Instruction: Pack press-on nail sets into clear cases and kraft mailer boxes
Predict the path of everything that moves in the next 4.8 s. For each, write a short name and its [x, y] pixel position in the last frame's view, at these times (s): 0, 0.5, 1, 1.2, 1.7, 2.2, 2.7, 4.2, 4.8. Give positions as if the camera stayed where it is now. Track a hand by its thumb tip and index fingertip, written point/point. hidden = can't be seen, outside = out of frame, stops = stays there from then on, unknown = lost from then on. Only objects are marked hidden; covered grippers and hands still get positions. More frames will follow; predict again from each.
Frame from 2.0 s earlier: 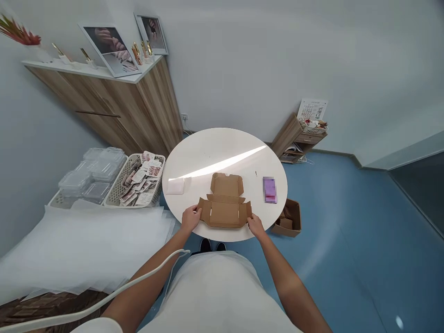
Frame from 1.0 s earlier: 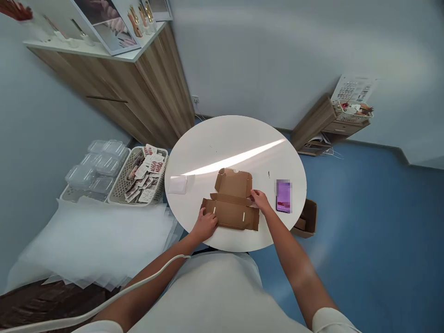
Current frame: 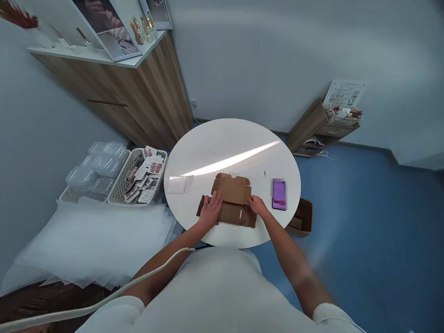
kraft cardboard mailer box: [231, 205] [224, 215] [219, 214] [220, 215] [222, 216] [219, 215] [217, 214] [233, 207] [238, 202]
left hand: [217, 223]/[225, 198] [211, 235]/[216, 208] [196, 226]/[193, 214] [199, 227]/[201, 217] [206, 222]/[204, 221] [203, 220]/[202, 216] [203, 237]/[206, 204] [227, 231]/[220, 201] [228, 222]/[220, 210]
right hand: [248, 199]/[248, 202] [231, 239]/[233, 208] [230, 239]/[232, 210] unknown

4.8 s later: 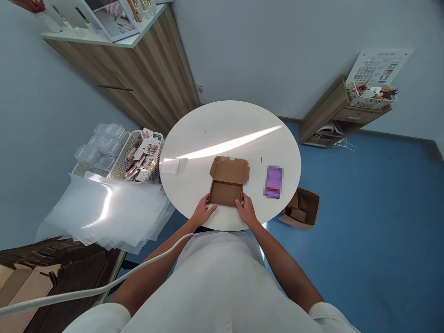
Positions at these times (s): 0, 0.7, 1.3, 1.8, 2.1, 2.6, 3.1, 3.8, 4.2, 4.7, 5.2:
white foam-wrapped packet: [171, 166] [171, 166] [171, 166] [172, 170] [175, 183] [204, 191] [225, 192] [225, 191] stops
left hand: [215, 204]/[210, 193] [215, 210]/[205, 193] [167, 180]/[159, 170] [169, 175]/[170, 168] [172, 187]/[172, 182] [199, 199]/[199, 190] [222, 202]/[224, 190] [222, 207]/[225, 194] [211, 185]/[209, 179] [200, 165]/[211, 173] [198, 166]/[210, 171]
right hand: [238, 200]/[241, 192] [243, 200]/[253, 192] [180, 178]/[185, 176] [177, 169]/[182, 167] [182, 182]/[186, 180] [213, 196]/[216, 190] [236, 197]/[232, 191] [231, 202]/[229, 193] [241, 192]/[243, 182] [253, 166]/[243, 172] unknown

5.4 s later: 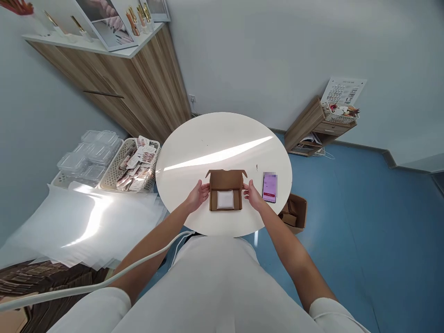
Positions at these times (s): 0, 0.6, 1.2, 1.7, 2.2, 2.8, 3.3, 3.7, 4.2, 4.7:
kraft cardboard mailer box: [225, 190] [225, 207] [225, 203] [222, 202] [220, 204] [221, 203] [219, 200] [219, 195] stops
left hand: [201, 180]/[212, 183] [210, 197]/[212, 198] [212, 203]/[208, 196] [211, 208]/[207, 200] [205, 212]/[201, 201] [199, 227]/[202, 203] [200, 206]/[201, 194] [200, 197]/[201, 189] [194, 193]/[198, 190] [196, 197]/[198, 191]
right hand: [252, 181]/[239, 182] [245, 195]/[239, 195] [242, 202]/[240, 196] [236, 209]/[236, 203] [229, 213]/[233, 205] [225, 229]/[232, 208] [229, 205]/[230, 199] [228, 193]/[229, 203] [227, 194]/[228, 203] [229, 203]/[228, 198]

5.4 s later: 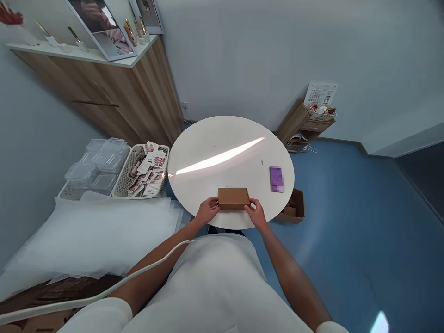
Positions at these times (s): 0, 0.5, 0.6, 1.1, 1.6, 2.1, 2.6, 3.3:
kraft cardboard mailer box: [234, 198] [235, 209] [236, 211] [236, 211] [275, 216] [303, 205] [303, 205] hidden
left hand: [220, 208]/[219, 199] [228, 211]/[222, 199] [227, 211]/[221, 198] [232, 204]/[229, 196] [299, 201]/[291, 195] [328, 206]/[322, 197] [297, 194]/[290, 189] [205, 228]/[200, 221]
right hand: [246, 206]/[249, 199] [248, 210]/[252, 202] [249, 208]/[252, 201] [257, 201]/[254, 195] [315, 202]/[313, 198] [337, 213]/[346, 210] [309, 197]/[303, 192] [226, 215]/[219, 209]

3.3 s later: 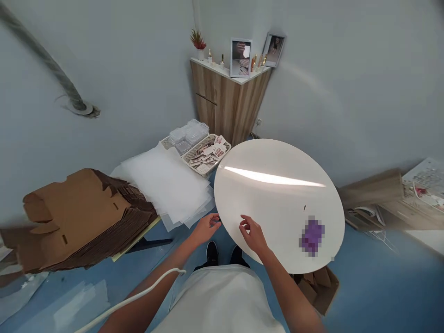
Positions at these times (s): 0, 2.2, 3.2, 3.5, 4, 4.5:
press-on nail set card: hidden [195, 160] [199, 172] [211, 203] [252, 229] [264, 229]
right hand: [243, 226]/[241, 217] [197, 160]/[197, 159] [205, 168]/[207, 167] [220, 203]/[221, 200] [261, 234]/[261, 228] [271, 227]/[267, 224]

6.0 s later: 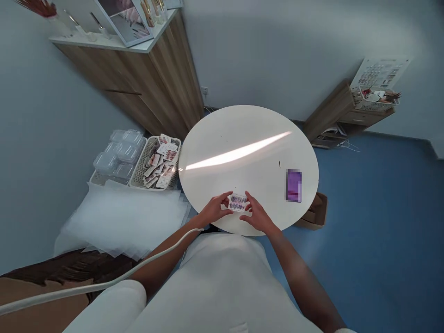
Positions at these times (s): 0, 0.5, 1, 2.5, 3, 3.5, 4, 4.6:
press-on nail set card: [238, 203] [205, 199] [200, 199] [193, 187] [193, 187] [193, 187] [193, 187] hidden
left hand: [233, 213]/[234, 193] [201, 207]/[202, 194] [196, 208]/[195, 193] [188, 197]/[185, 185] [193, 222]/[191, 214] [157, 249]/[157, 238] [106, 250]/[109, 234] [93, 182]/[90, 179]
right hand: [241, 218]/[246, 192] [208, 207]/[212, 190] [203, 207]/[209, 191] [198, 205]/[204, 190] [215, 231]/[215, 221] [179, 239]/[178, 232] [132, 231]/[135, 224] [110, 172]/[111, 163]

